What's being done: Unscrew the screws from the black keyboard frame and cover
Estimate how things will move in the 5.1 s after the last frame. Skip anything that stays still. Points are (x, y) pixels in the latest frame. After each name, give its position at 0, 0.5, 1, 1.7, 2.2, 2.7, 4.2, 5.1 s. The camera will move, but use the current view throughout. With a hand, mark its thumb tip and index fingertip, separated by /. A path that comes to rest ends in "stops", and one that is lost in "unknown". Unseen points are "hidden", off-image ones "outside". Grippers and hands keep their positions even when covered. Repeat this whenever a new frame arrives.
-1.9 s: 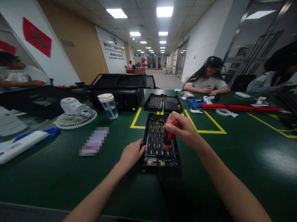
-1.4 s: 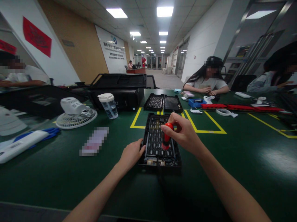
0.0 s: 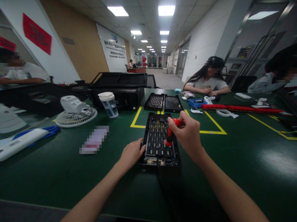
right hand: (171, 119)/(181, 127) (170, 119)/(180, 126) (166, 122)/(174, 123) (169, 123)/(169, 128) (176, 120)/(173, 132) (175, 122)/(170, 131) (177, 130)/(173, 127) (172, 132)/(172, 130)

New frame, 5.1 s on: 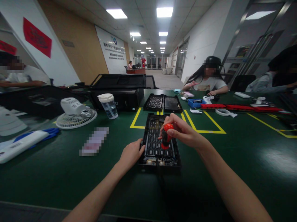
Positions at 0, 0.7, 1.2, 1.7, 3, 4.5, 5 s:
red and black screwdriver: (166, 141) (165, 140) (164, 139) (165, 139) (165, 135) (184, 126) (188, 125)
left hand: (145, 145)/(144, 140) (145, 145)/(144, 140) (145, 145)/(144, 140) (145, 145)/(144, 141) (144, 146)/(144, 141) (157, 144)/(158, 145) (158, 147)/(155, 147)
right hand: (169, 131)/(170, 129) (165, 132)/(169, 128) (163, 131)/(168, 128) (162, 128)/(169, 127) (167, 119)/(170, 121) (195, 109)/(196, 111) (202, 106)/(204, 110)

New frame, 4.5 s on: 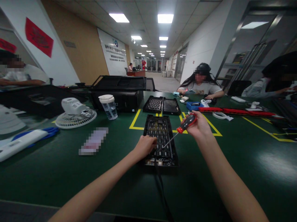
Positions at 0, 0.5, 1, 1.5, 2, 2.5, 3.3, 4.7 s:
red and black screwdriver: (182, 128) (185, 127) (188, 128) (188, 129) (188, 130) (187, 133) (183, 139) (162, 138)
left hand: (155, 145)/(156, 145) (157, 147)/(154, 147) (155, 149)/(155, 148) (156, 149)/(156, 150) (156, 149)/(155, 150) (155, 149)/(155, 150) (156, 149)/(156, 151) (143, 146)/(143, 145)
right hand: (192, 111)/(193, 114) (198, 109)/(200, 113) (209, 108)/(210, 114) (212, 108)/(213, 116) (211, 109)/(212, 117) (216, 110)/(215, 121) (218, 119)/(217, 133) (178, 122)/(174, 121)

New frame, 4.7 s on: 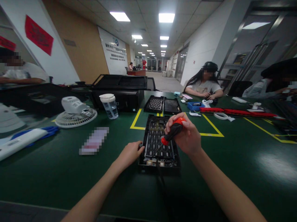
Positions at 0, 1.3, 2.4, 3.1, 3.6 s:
red and black screwdriver: (167, 139) (155, 139) (151, 141) (143, 141) (143, 143)
right hand: (182, 123)/(179, 121) (166, 125)/(164, 124) (158, 127)/(156, 125) (146, 123)/(136, 130) (145, 126)/(135, 131)

